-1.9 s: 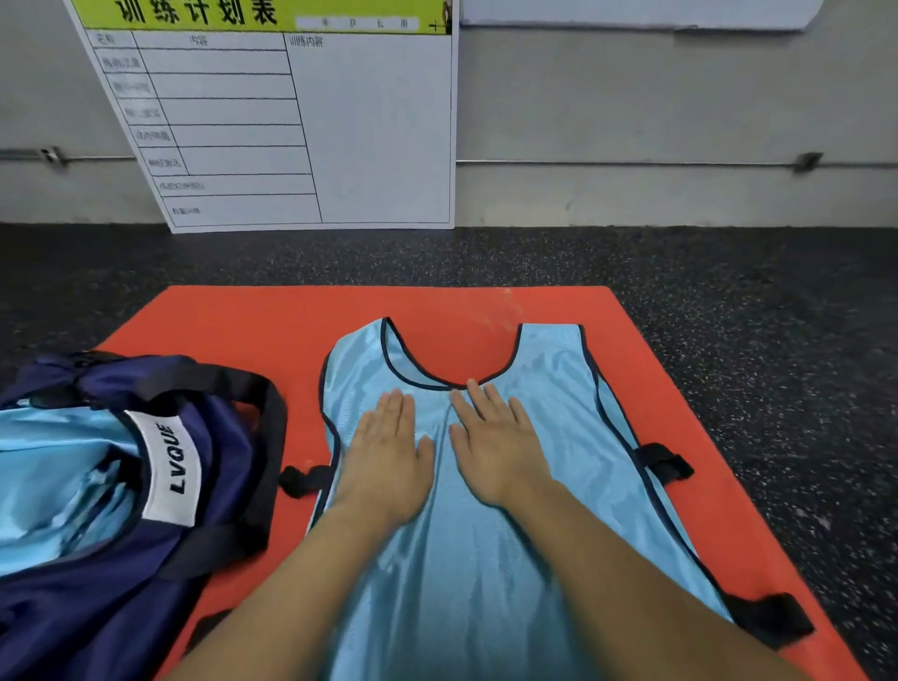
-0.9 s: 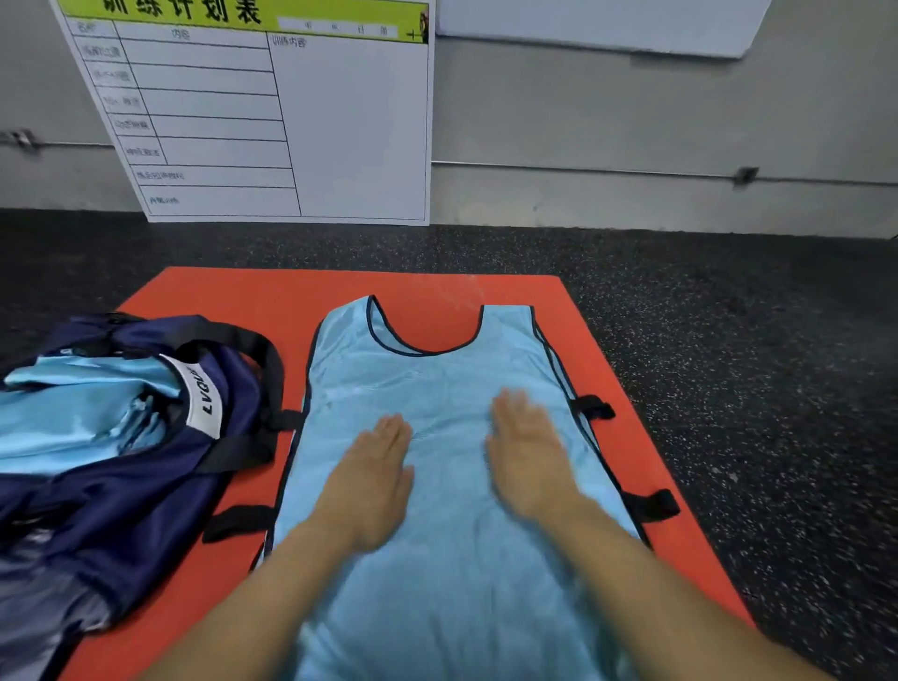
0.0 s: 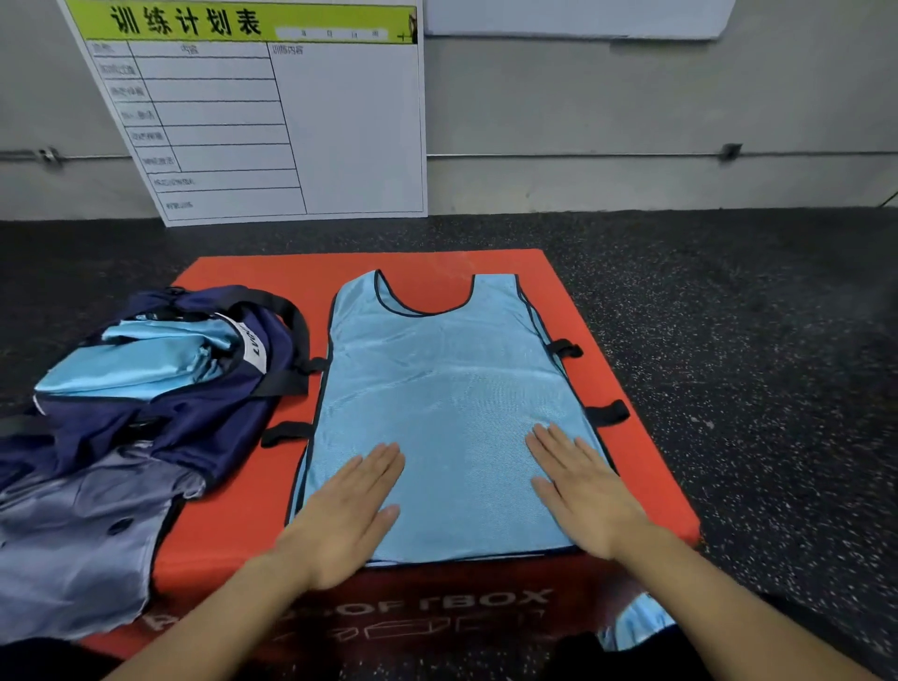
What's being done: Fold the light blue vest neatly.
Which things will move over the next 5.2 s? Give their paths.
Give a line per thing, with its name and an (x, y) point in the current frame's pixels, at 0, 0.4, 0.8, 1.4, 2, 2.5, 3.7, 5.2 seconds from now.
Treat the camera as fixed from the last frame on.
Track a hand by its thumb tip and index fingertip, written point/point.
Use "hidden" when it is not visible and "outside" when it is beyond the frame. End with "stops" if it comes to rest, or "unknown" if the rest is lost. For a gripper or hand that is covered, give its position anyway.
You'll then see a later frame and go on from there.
light blue vest with black trim: (446, 414) (446, 414) (450, 401) (451, 394) (448, 399) (446, 400) (454, 415) (446, 394)
left hand: (395, 505)/(399, 453) (345, 578)/(356, 492) (329, 520)/(349, 496) (322, 434)/(324, 423) (335, 446)/(344, 438) (328, 458)/(335, 418) (325, 361)/(340, 329) (374, 368)/(363, 351)
right hand: (538, 477)/(533, 433) (572, 567)/(560, 470) (580, 501)/(564, 481) (572, 413)/(567, 402) (561, 432)/(547, 416) (560, 451)/(548, 405) (548, 366)/(541, 326) (500, 345)/(510, 325)

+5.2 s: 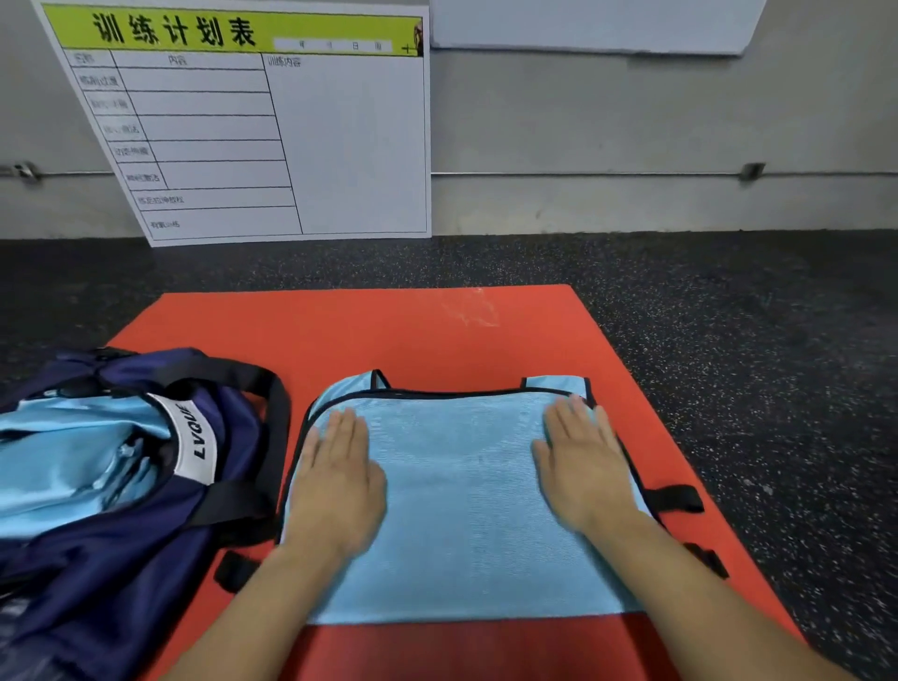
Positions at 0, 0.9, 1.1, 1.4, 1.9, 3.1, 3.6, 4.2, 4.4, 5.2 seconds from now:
light blue vest with black trim: (466, 498) (466, 498) (466, 498) (466, 498) (484, 507) (479, 527) (488, 487) (480, 464) (480, 464) (481, 484)
left hand: (369, 467)/(354, 435) (356, 525)/(332, 478) (415, 506)/(390, 463) (383, 498)/(351, 460) (365, 430)/(340, 426) (331, 548)/(303, 560) (390, 407)/(362, 383) (437, 432)/(421, 394) (438, 505)/(440, 452) (349, 619)/(368, 579)
right hand: (541, 435)/(550, 401) (606, 503)/(620, 457) (513, 513)/(518, 460) (568, 488)/(576, 442) (576, 433)/(573, 406) (438, 429)/(432, 404) (501, 393)/(509, 375) (483, 424)/(490, 395) (496, 459)/(502, 418) (598, 607)/(577, 568)

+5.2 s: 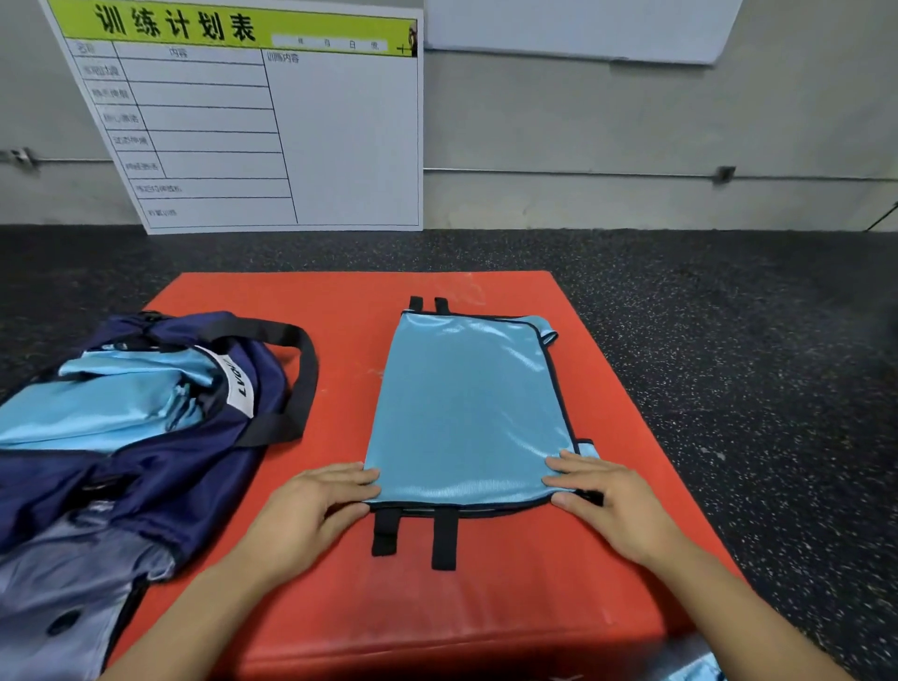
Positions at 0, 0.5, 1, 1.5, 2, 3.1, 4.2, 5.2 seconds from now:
light blue vest with black trim: (470, 410) (462, 418) (466, 441) (466, 442) (465, 438) (469, 503) (469, 447) (464, 452)
left hand: (371, 504)/(381, 486) (367, 514)/(372, 517) (358, 462)/(364, 459) (368, 460)/(391, 471) (384, 465)/(401, 471) (366, 556)/(373, 496) (377, 436)/(383, 382) (408, 446)/(391, 404)
right hand: (556, 495)/(544, 477) (549, 488)/(549, 495) (550, 449)/(547, 444) (608, 413)/(557, 448) (553, 467)/(533, 460) (568, 558)/(550, 502) (539, 427)/(528, 391) (518, 423)/(535, 393)

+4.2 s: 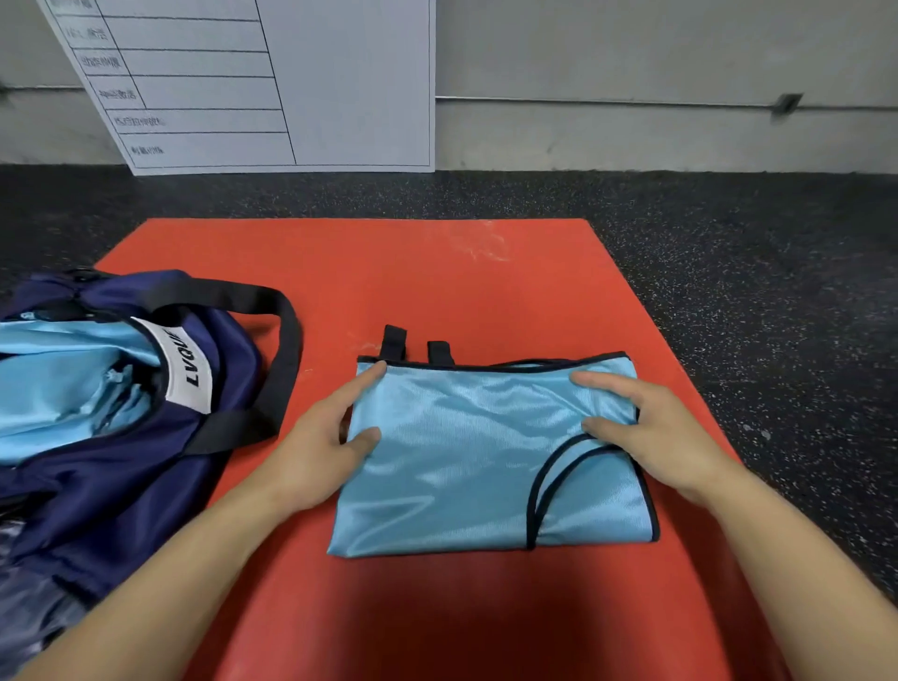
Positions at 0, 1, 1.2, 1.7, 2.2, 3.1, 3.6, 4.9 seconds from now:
light blue vest with black trim: (491, 452) (485, 460) (485, 460) (485, 460) (485, 460) (530, 441) (536, 494) (516, 499)
left hand: (374, 434)/(382, 365) (413, 450)/(392, 392) (441, 472)/(434, 418) (445, 476)/(434, 426) (399, 447)/(390, 394) (423, 461)/(412, 410) (468, 597)/(480, 506) (429, 607)/(442, 570)
right hand: (583, 427)/(570, 381) (554, 419)/(575, 379) (471, 450)/(480, 398) (457, 461)/(461, 402) (504, 427)/(497, 390) (577, 414)/(579, 387) (627, 540)/(623, 470) (653, 594)/(583, 580)

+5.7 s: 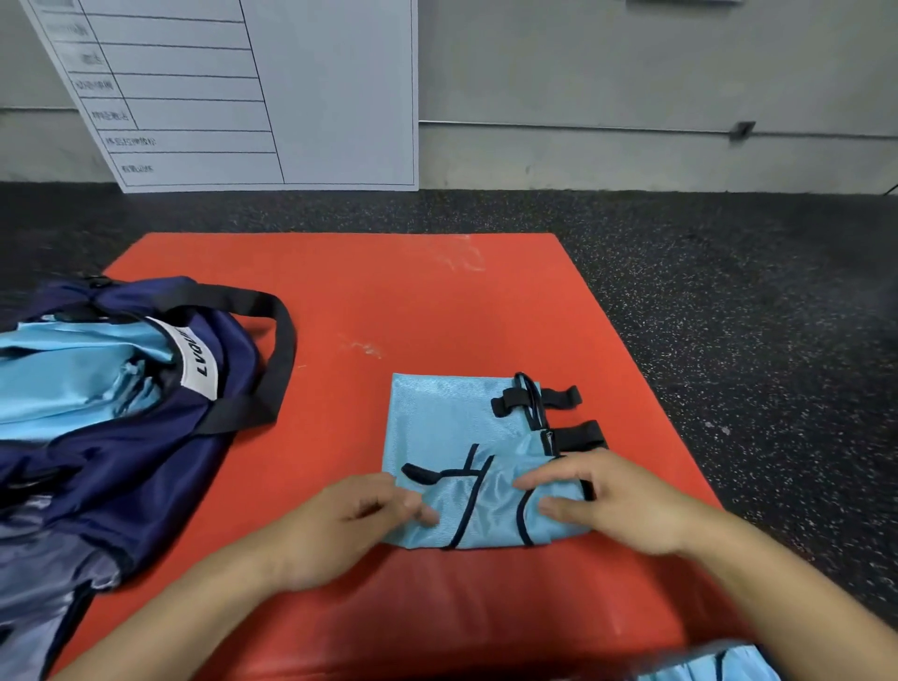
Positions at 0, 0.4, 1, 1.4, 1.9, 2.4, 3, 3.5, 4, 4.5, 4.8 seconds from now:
light blue vest with black trim: (477, 466) (471, 450) (469, 453) (471, 444) (471, 430) (470, 432) (464, 438) (464, 438) (464, 438) (467, 434) (469, 418)
left hand: (420, 493)/(438, 518) (405, 463)/(415, 454) (397, 473)/(414, 449) (389, 445)/(411, 406) (441, 449)/(443, 408) (439, 467)/(441, 418) (435, 482)/(441, 434) (380, 449)/(375, 410) (399, 435)/(394, 382) (413, 426)/(422, 387) (401, 450)/(406, 419)
right hand: (536, 505)/(513, 483) (511, 450)/(498, 443) (527, 451)/(522, 385) (524, 418)/(514, 359) (524, 377)/(514, 352) (513, 387)/(513, 389) (461, 397)/(477, 370) (423, 420)/(444, 371) (452, 478)/(445, 420) (533, 491)/(518, 452) (534, 439)/(533, 387)

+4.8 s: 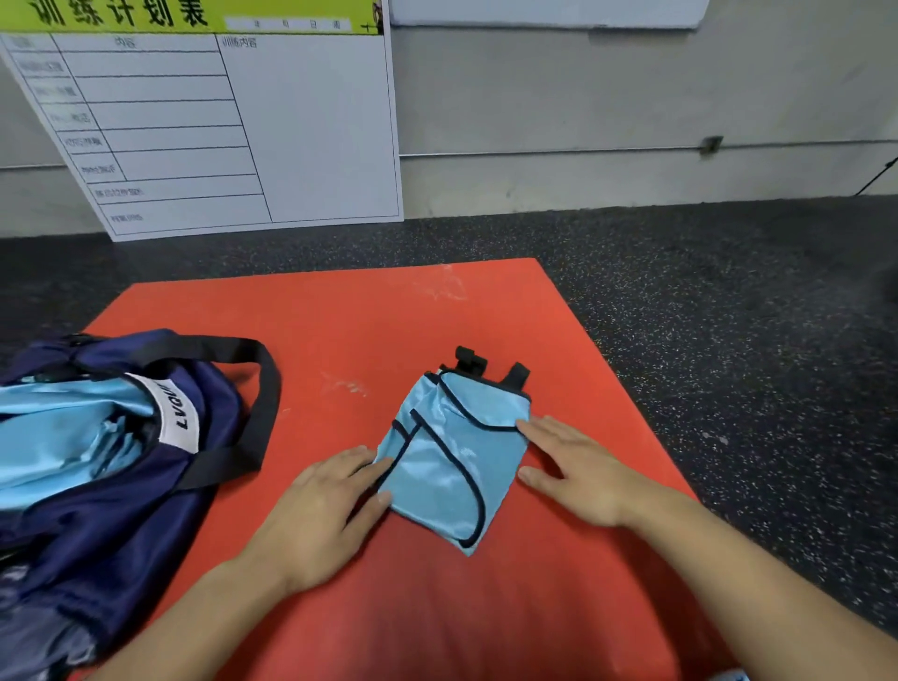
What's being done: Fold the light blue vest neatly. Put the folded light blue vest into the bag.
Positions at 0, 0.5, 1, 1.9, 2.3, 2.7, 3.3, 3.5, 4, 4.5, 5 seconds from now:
light blue vest with black trim: (453, 454) (448, 504) (441, 485) (442, 443) (445, 441) (444, 440) (416, 423) (365, 414) (5, 401) (7, 373) (57, 394)
left hand: (384, 493)/(390, 458) (386, 614)/(400, 560) (406, 584)/(394, 463) (403, 437)/(368, 395) (426, 451)/(437, 451) (409, 434)/(423, 440) (388, 440)/(395, 404) (333, 436)/(340, 395) outside outside (37, 403)/(40, 397)
right hand: (520, 470)/(517, 416) (533, 556)/(493, 522) (505, 488)/(486, 484) (493, 430)/(473, 412) (469, 439)/(452, 419) (486, 433)/(476, 427) (467, 433)/(452, 389) (423, 426)/(408, 381) (115, 406)/(58, 345) (49, 375)/(19, 341) (81, 378)/(88, 377)

